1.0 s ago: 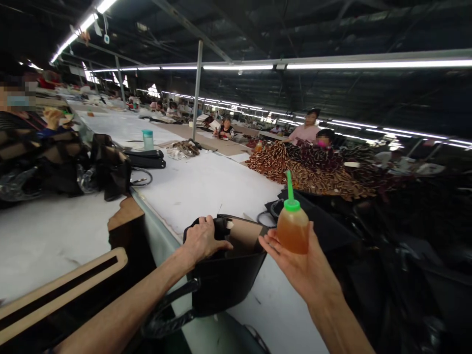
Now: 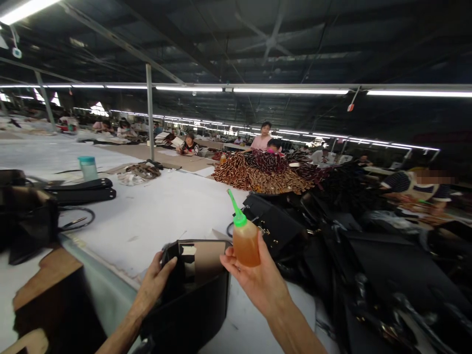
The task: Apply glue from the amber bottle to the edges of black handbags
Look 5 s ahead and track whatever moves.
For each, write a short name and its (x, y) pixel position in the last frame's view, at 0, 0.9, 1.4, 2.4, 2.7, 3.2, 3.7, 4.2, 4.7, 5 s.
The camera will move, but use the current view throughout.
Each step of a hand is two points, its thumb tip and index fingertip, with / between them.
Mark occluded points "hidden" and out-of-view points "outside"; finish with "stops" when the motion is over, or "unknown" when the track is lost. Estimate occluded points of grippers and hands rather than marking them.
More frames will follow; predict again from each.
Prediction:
amber glue bottle with green nozzle: (246, 241) (298, 299) (268, 310) (273, 297) (264, 295) (264, 306) (260, 299) (261, 298) (265, 301) (262, 285)
black handbag with tan lining: (188, 297) outside outside outside outside outside outside outside outside outside
left hand: (177, 254)/(176, 250) (168, 304)/(176, 307) (170, 342)/(180, 339) (180, 331)/(186, 328) (178, 333)/(184, 333) (179, 335)/(182, 335) (180, 333)/(183, 334) (181, 334)/(184, 335) (180, 317)/(182, 317) (190, 290)/(194, 291)
right hand: (259, 231)/(240, 237) (300, 295)/(288, 279) (271, 310)/(274, 278) (273, 300)/(277, 271) (265, 300)/(269, 269) (263, 316)/(266, 277) (259, 309)/(264, 274) (260, 310)/(264, 272) (264, 307)/(266, 274) (261, 290)/(265, 264)

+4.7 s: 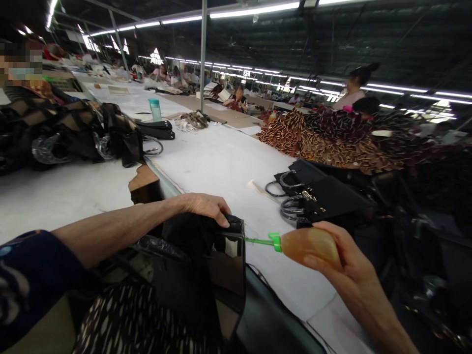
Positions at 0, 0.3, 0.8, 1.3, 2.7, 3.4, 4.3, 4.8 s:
amber glue bottle with green nozzle: (308, 247) (305, 235) (296, 228) (293, 231) (293, 263) (291, 283) (302, 250) (287, 240)
black handbag with tan lining: (201, 275) (210, 251) (216, 249) (215, 250) (214, 251) (214, 251) (215, 217) (213, 220)
left hand: (227, 229)/(227, 230) (233, 216)/(235, 218) (236, 214)/(234, 213) (236, 214)/(236, 215) (237, 215)/(236, 216) (238, 217)/(235, 218) (244, 204)/(244, 202) (244, 208)/(241, 204)
right hand: (307, 250)/(314, 228) (304, 237)/(312, 221) (296, 229)/(303, 214) (291, 233)/(299, 217) (290, 266)/(297, 247) (288, 287)/(293, 263) (305, 248)/(303, 243) (288, 238)/(295, 231)

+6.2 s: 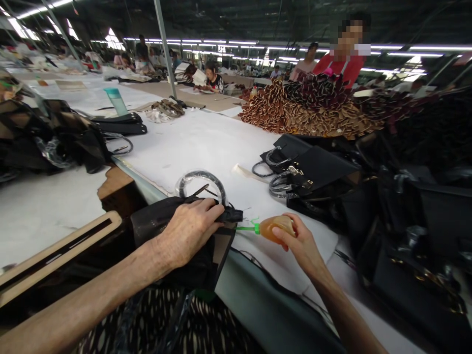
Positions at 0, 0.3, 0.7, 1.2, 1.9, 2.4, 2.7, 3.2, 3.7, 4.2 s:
amber glue bottle with green nozzle: (276, 229) (273, 231) (274, 236) (275, 236) (274, 244) (274, 254) (274, 258) (273, 266) (276, 273) (278, 278)
black handbag with tan lining: (184, 244) (182, 248) (182, 252) stops
left hand: (219, 221)/(220, 217) (217, 227)/(219, 222) (217, 230)/(219, 225) (215, 233)/(219, 228) (215, 234)/(218, 230) (216, 234)/(219, 228) (215, 235)/(218, 228) (216, 234)/(218, 228) stops
right hand: (275, 227)/(280, 218) (273, 229)/(279, 220) (273, 232)/(277, 226) (274, 231)/(278, 228) (273, 239)/(274, 234) (272, 250)/(274, 240) (272, 255)/(274, 243) (273, 262)/(272, 247) (275, 268)/(274, 256) (277, 270)/(273, 264)

